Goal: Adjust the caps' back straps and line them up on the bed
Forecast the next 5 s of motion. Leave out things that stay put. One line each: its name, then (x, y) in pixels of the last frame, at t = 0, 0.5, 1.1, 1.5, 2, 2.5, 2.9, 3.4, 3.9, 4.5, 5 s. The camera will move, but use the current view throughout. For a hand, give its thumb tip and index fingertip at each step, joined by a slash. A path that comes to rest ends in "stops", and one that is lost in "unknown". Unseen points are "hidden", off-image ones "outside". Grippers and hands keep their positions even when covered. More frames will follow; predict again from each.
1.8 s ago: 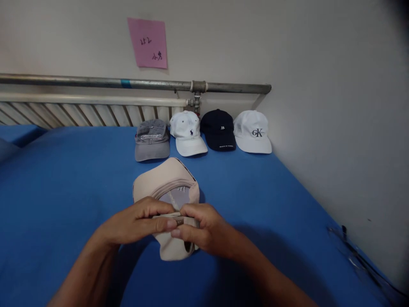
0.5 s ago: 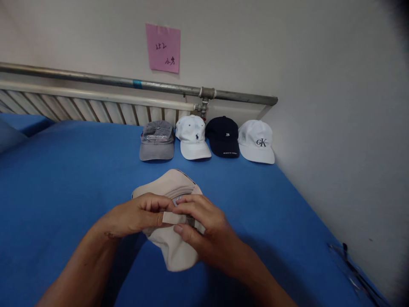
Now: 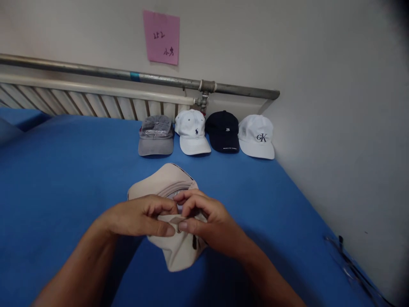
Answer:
left hand: (176, 233)/(172, 230) (178, 221)/(190, 215) (180, 210)/(183, 199) (180, 204)/(180, 196) (185, 207)/(184, 197) (185, 203)/(183, 196) (183, 203)/(183, 198) (182, 199)/(179, 196) (184, 200)/(181, 197) (184, 199)/(181, 192) (186, 204)/(185, 194)
right hand: (179, 227)/(185, 222) (188, 215)/(195, 218) (180, 226)/(181, 224) (186, 211)/(193, 215) (190, 213)/(194, 217) (184, 207)/(191, 212) (184, 209)/(187, 214) (185, 210)/(186, 209) (192, 207)/(191, 212) (191, 206)/(192, 211) (194, 211)/(194, 217)

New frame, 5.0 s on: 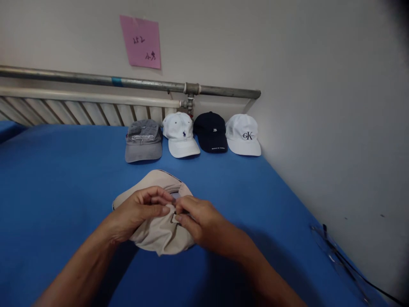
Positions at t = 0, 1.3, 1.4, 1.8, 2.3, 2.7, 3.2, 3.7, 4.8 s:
left hand: (172, 209)/(172, 199) (167, 215)/(164, 220) (166, 209)/(163, 217) (169, 210)/(168, 209) (170, 209)/(164, 210) (169, 212)/(164, 212) (166, 210)/(161, 214) (164, 209)/(155, 219) (157, 223)/(159, 212)
right hand: (181, 215)/(181, 222) (179, 221)/(178, 228) (178, 224)/(178, 231) (174, 214)/(170, 219) (174, 216)/(174, 215) (171, 223)/(173, 211) (176, 217)/(171, 217) (180, 217)/(171, 218) (186, 215)/(184, 217)

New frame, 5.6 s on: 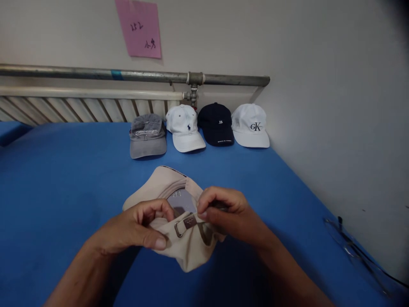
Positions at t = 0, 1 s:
left hand: (167, 245)/(170, 227) (174, 231)/(160, 243)
right hand: (200, 212)/(201, 215) (188, 233)/(185, 231)

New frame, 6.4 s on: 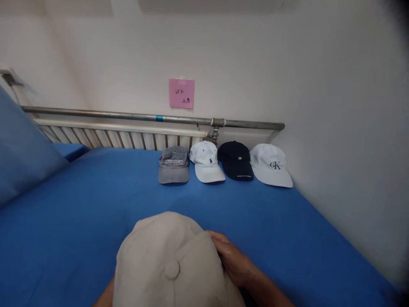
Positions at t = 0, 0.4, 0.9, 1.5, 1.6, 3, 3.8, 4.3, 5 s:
beige baseball cap: (174, 264) (202, 238) (200, 233) (198, 241) (198, 242) (202, 218) (200, 217) (199, 222) (197, 223)
right hand: (201, 236)/(203, 247) (217, 219)/(205, 228) (226, 214)/(221, 218) (235, 213)/(230, 216) (235, 212)/(230, 214) (234, 204)/(225, 206) (226, 191)/(211, 195) (241, 197)/(213, 200) (220, 193)/(214, 195)

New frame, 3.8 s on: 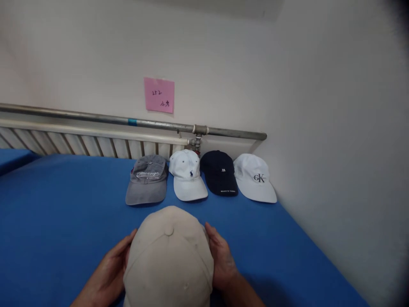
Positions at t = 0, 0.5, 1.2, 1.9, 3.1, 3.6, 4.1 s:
beige baseball cap: (169, 262) (165, 273) (165, 269) (160, 284) (160, 292) (151, 278) (149, 275)
left hand: (145, 238)/(151, 232) (143, 256)/(146, 237) (138, 236)/(144, 232) (127, 235)/(130, 235) (138, 268)/(147, 243) (135, 245)/(144, 235) (131, 241)/(143, 230)
right hand: (204, 224)/(185, 228) (220, 243)/(184, 242) (198, 220)/(191, 222) (204, 242)/(205, 230) (203, 257)/(198, 250) (202, 258)/(198, 252) (197, 262)/(194, 258)

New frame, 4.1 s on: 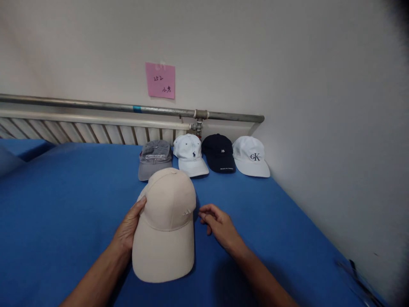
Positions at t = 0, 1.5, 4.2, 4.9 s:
beige baseball cap: (166, 224) (179, 237) hidden (165, 208)
left hand: (150, 201)/(157, 196) (167, 207)/(181, 207) unknown
right hand: (202, 214)/(199, 211) (205, 224)/(188, 220) (193, 231)/(194, 214) (184, 236)/(184, 257)

